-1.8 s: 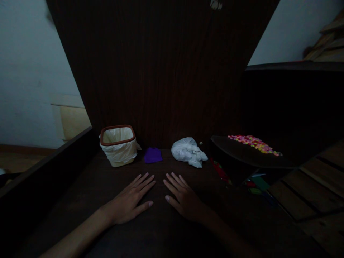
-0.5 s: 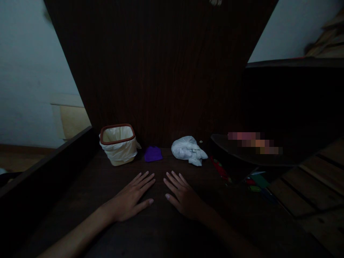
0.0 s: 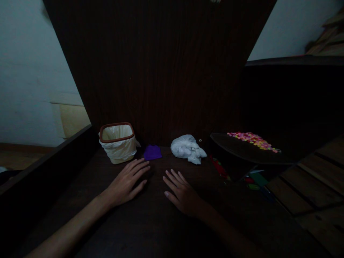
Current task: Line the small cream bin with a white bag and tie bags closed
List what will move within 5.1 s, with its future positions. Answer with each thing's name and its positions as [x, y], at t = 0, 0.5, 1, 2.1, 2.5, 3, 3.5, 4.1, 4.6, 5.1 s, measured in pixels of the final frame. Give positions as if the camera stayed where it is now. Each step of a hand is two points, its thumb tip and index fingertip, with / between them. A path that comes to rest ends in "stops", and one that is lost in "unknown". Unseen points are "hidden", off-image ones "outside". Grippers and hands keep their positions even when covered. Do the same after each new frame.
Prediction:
small cream bin: [120, 151] [120, 151] [121, 153] [164, 189] [162, 193] [158, 192] [154, 191] [150, 190] stops
brown bin rim ring: [117, 133] [117, 133] [120, 137] [162, 175] [161, 175] [156, 174] [148, 173] stops
white liner bag: [119, 145] [119, 145] [122, 149] [163, 186] [163, 189] [159, 187] [156, 186] [152, 185] stops
left hand: [145, 181]/[152, 169] [119, 151]/[108, 133] [113, 151]/[111, 147] [141, 191]/[145, 182] [148, 197]/[136, 157] [150, 205]/[138, 156] unknown

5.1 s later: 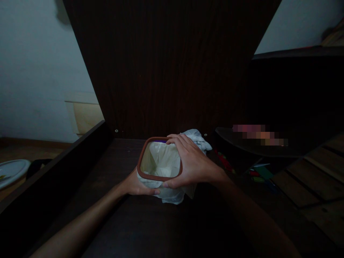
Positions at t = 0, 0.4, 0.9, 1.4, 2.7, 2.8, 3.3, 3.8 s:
small cream bin: [160, 176] [160, 177] [160, 176] [160, 176] [163, 184] stops
brown bin rim ring: [160, 158] [160, 158] [190, 151] [211, 187] [203, 188] stops
white liner bag: [161, 172] [162, 173] [164, 173] [162, 172] [158, 163] [159, 163] [164, 158] [164, 148]
left hand: [159, 195]/[163, 165] [159, 196]/[165, 169] [159, 195]/[161, 172] [156, 195]/[157, 159] [157, 149]/[154, 147] [158, 148]/[155, 146] [159, 143]/[164, 126] [160, 136]/[166, 131]
right hand: [164, 186]/[163, 147] [164, 188]/[163, 146] [192, 180]/[191, 139] [218, 214]/[206, 181] [183, 177]/[181, 170] [184, 173]/[182, 172] [184, 141]/[182, 142] [163, 151]/[162, 140]

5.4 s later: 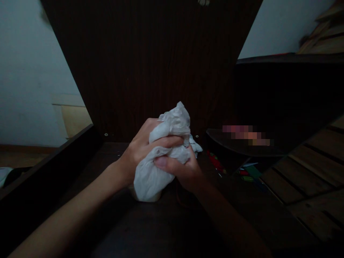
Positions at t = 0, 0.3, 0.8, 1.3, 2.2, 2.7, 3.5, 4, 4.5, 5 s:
small cream bin: [149, 192] [149, 192] [149, 192] [149, 192] [149, 192] [149, 192] [149, 192] [149, 192] [147, 172] [146, 171]
brown bin rim ring: [192, 192] [192, 192] [192, 192] [192, 192] [192, 192] [192, 192] [192, 192] [192, 192] [205, 175] [149, 158]
white liner bag: [162, 150] [169, 138] [115, 128] [122, 148] [123, 144] [120, 145] stops
left hand: [175, 154]/[181, 143] [171, 162]/[180, 137] [117, 128]/[118, 125] [124, 149]/[124, 139] [123, 146]/[121, 137] [126, 148]/[123, 140] [122, 149]/[125, 131] [138, 184]/[141, 143] [136, 190]/[137, 141] [132, 190]/[134, 146]
right hand: [153, 163]/[157, 134] [161, 145]/[164, 125] [154, 150]/[160, 121] [159, 147]/[162, 124] [153, 155]/[150, 142] [150, 162]/[147, 151] [191, 198]/[184, 174] [198, 219]/[189, 175] [209, 201]/[197, 158] [153, 188]/[148, 139]

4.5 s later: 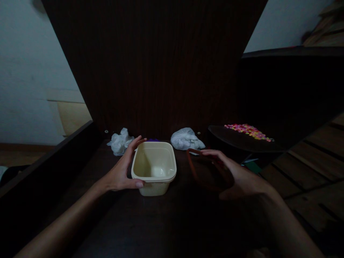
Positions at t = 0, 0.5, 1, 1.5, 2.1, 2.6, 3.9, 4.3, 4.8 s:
brown bin rim ring: [210, 171] [155, 155] [154, 161] [153, 162] [154, 162] [152, 162] [186, 148] [196, 181] [193, 186]
left hand: [142, 187]/[141, 137] [138, 187]/[137, 143] [142, 190]/[135, 143] [142, 189]/[139, 146] [139, 193]/[139, 148] [143, 190]/[136, 143] [142, 192]/[141, 148] stops
right hand: [215, 197]/[201, 154] [160, 184]/[153, 135] [157, 191]/[151, 145] [158, 191]/[152, 148] [159, 194]/[150, 148] [156, 190]/[155, 152] [191, 175]/[186, 136] [207, 208]/[193, 171] [193, 188]/[187, 168]

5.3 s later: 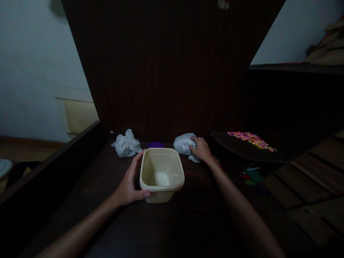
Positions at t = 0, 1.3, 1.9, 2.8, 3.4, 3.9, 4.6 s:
small cream bin: [162, 176] [160, 188] [161, 183] stops
knotted white bag: [186, 145] [161, 175] [164, 171] [164, 160] [167, 160] [167, 157] [168, 160]
left hand: [150, 196]/[146, 151] [151, 195]/[146, 151] [140, 198]/[142, 142] [162, 152]/[164, 149] [165, 145]/[163, 149] [163, 140]/[157, 149] [174, 142]/[163, 155]
right hand: [190, 146]/[189, 140] [175, 158]/[171, 153] [176, 158]/[164, 149] [177, 143]/[173, 141] [162, 151]/[166, 153] [166, 147]/[167, 152] [164, 152]/[162, 152]

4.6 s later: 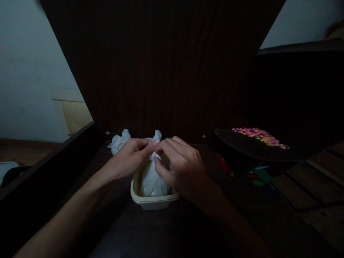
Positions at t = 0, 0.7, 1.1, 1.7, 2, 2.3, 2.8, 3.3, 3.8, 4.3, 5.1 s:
left hand: [169, 145]/[157, 159] [163, 152]/[159, 159] [160, 147]/[156, 152] [162, 144]/[154, 147] [162, 147]/[155, 143] [161, 147]/[152, 141] [161, 145]/[154, 137] [161, 146]/[156, 139] [159, 145]/[160, 137] [161, 148]/[159, 131] [158, 144]/[153, 128]
right hand: [158, 156]/[156, 156] [162, 160]/[162, 155] [160, 166]/[165, 153] [159, 154]/[158, 153] [162, 159]/[164, 155] [166, 168]/[169, 159] [158, 157]/[156, 152] [167, 165]/[168, 164] [168, 169]/[171, 161] [164, 162]/[166, 160] [176, 179]/[182, 171]

